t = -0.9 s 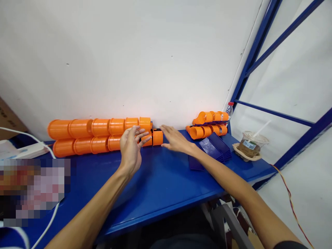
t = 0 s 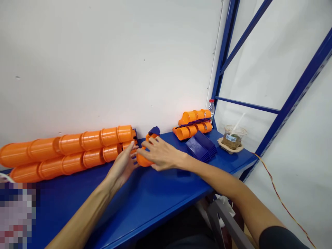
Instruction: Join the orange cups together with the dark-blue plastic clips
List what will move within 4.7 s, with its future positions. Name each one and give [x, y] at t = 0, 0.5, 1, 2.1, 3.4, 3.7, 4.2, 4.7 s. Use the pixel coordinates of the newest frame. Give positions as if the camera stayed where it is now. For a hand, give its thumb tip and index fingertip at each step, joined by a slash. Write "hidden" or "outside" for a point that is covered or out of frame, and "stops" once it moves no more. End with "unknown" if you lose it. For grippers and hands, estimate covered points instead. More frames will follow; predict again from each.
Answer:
orange cup with blue clip: [145, 155] [143, 169] [142, 170] [145, 169] [144, 170] [139, 167] [148, 150] [159, 147]
dark-blue plastic plate: [184, 173] [184, 173] [178, 165] [156, 152] [148, 151] [141, 149] hidden hidden
left hand: [137, 141]/[140, 146] [142, 142]/[145, 148] [140, 142]/[144, 147] [142, 143]/[144, 148] [144, 143]/[140, 149] [135, 141]/[136, 148] [134, 143]/[142, 145] [143, 146]/[147, 147]
right hand: [149, 161]/[139, 152] [154, 145]/[157, 146] [176, 160]/[178, 160] [154, 147]/[153, 148] [151, 150]/[149, 151] [137, 172]/[141, 159] [150, 159]/[155, 154] [168, 150]/[161, 135]

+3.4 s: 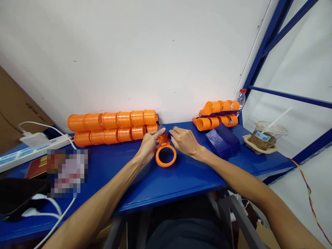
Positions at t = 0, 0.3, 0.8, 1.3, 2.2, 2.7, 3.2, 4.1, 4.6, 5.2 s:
orange cup with blue clip: [166, 153] [162, 149] [171, 135] [181, 135] [190, 124] stops
orange cup with blue clip: [150, 117] [150, 117] [150, 117] [150, 117] [150, 117] [150, 117] [150, 117] [150, 117] [161, 117] [161, 142]
dark-blue plastic plate: [170, 136] [164, 133] hidden hidden hidden hidden hidden hidden hidden hidden
stack of dark-blue plastic plates: [223, 141] [223, 141] [223, 141] [223, 141] [223, 141] [219, 141] [201, 144] [188, 153] stops
left hand: [167, 129]/[162, 134] [159, 125]/[159, 132] [158, 127]/[164, 131] [165, 132]/[168, 133] [165, 131]/[168, 132] [165, 131]/[168, 131] [165, 131]/[167, 131] [158, 133]/[159, 131] [151, 126]/[161, 126] [159, 130]/[165, 129]
right hand: [172, 136]/[169, 137] [160, 154]/[163, 143] [171, 144]/[175, 141] [188, 139]/[181, 124] [196, 128]/[191, 121] [224, 135]/[229, 133] [211, 141]/[213, 136] [156, 124]/[151, 108] [164, 124]/[155, 110] [178, 124]/[176, 122]

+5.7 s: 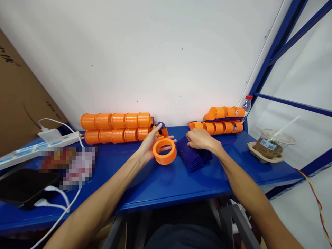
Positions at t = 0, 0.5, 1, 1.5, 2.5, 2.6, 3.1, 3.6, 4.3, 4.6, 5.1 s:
orange cup with blue clip: [164, 149] [167, 150] [167, 150] [166, 151] [166, 151] [166, 151] [158, 141] [160, 136] [204, 113] [204, 113] [203, 115]
dark-blue plastic plate: [186, 144] [178, 136] [176, 137] [177, 135] [173, 134] [173, 134] [162, 129] [163, 123] hidden hidden hidden
left hand: [162, 125]/[168, 131] [164, 127]/[168, 132] [164, 127]/[167, 131] [166, 127]/[166, 130] [168, 127]/[164, 131] [168, 127]/[164, 131] [150, 119]/[154, 123] [145, 118]/[154, 121] [154, 121]/[159, 125] stops
right hand: [191, 141]/[190, 141] [181, 132]/[179, 130] [178, 134]/[175, 131] [179, 133]/[177, 131] [176, 137]/[174, 137] [176, 137]/[174, 137] [165, 155]/[160, 141] [169, 143]/[166, 134] [205, 109]/[212, 111] [204, 111]/[212, 110] [205, 108]/[207, 111]

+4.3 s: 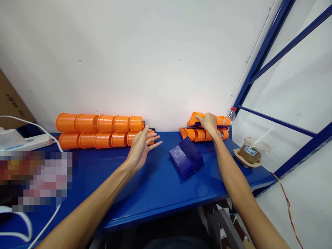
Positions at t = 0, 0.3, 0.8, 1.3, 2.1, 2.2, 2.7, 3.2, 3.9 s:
orange cup with blue clip: [136, 123] [136, 123] [136, 123] [136, 123] [136, 123] [136, 123] [136, 122] [160, 146] [159, 154]
left hand: [148, 126]/[153, 130] [149, 126]/[153, 130] [150, 127]/[153, 131] [155, 131]/[158, 135] [167, 136]/[166, 142] [168, 138]/[168, 144] [165, 144]/[167, 144] [151, 130]/[158, 131] [149, 132]/[162, 138]

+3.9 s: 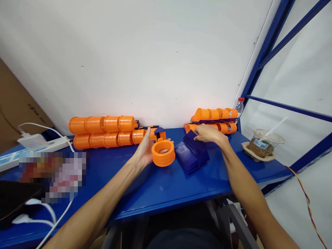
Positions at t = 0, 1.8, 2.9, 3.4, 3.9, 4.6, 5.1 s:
orange cup with blue clip: [163, 151] [162, 154] [161, 153] [156, 146] [153, 138] [174, 128] [179, 129]
dark-blue plastic plate: [194, 139] [170, 138] [168, 136] [158, 131] [157, 124] hidden hidden
left hand: [152, 130]/[165, 135] [163, 128]/[159, 135] [163, 127]/[158, 134] [149, 122]/[150, 128] unknown
right hand: [196, 138]/[198, 138] [173, 137]/[172, 137] [172, 138]/[171, 137] [160, 149]/[159, 135] [159, 149]/[152, 139] [176, 123]/[179, 124] [176, 128]/[184, 124]

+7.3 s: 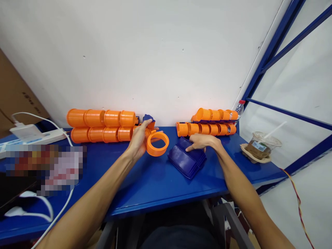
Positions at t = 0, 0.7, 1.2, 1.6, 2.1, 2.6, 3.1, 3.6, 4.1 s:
dark-blue plastic plate: [188, 145] [169, 125] [167, 129] [166, 129] [166, 128] [167, 127] [166, 128] [164, 128] [159, 128]
left hand: [152, 120]/[153, 124] [154, 120]/[158, 126] [157, 121]/[159, 126] [159, 121]/[158, 126] [161, 121]/[159, 124] [158, 119]/[157, 124] [160, 121]/[157, 124] [161, 122]/[155, 125] [153, 117]/[149, 123]
right hand: [186, 151]/[191, 147] [173, 125]/[173, 126] [172, 130]/[171, 130] [171, 131]/[170, 130] [172, 130]/[170, 129] [172, 129]/[171, 127] [172, 132]/[168, 129] [170, 133]/[166, 129] [158, 138]/[159, 126]

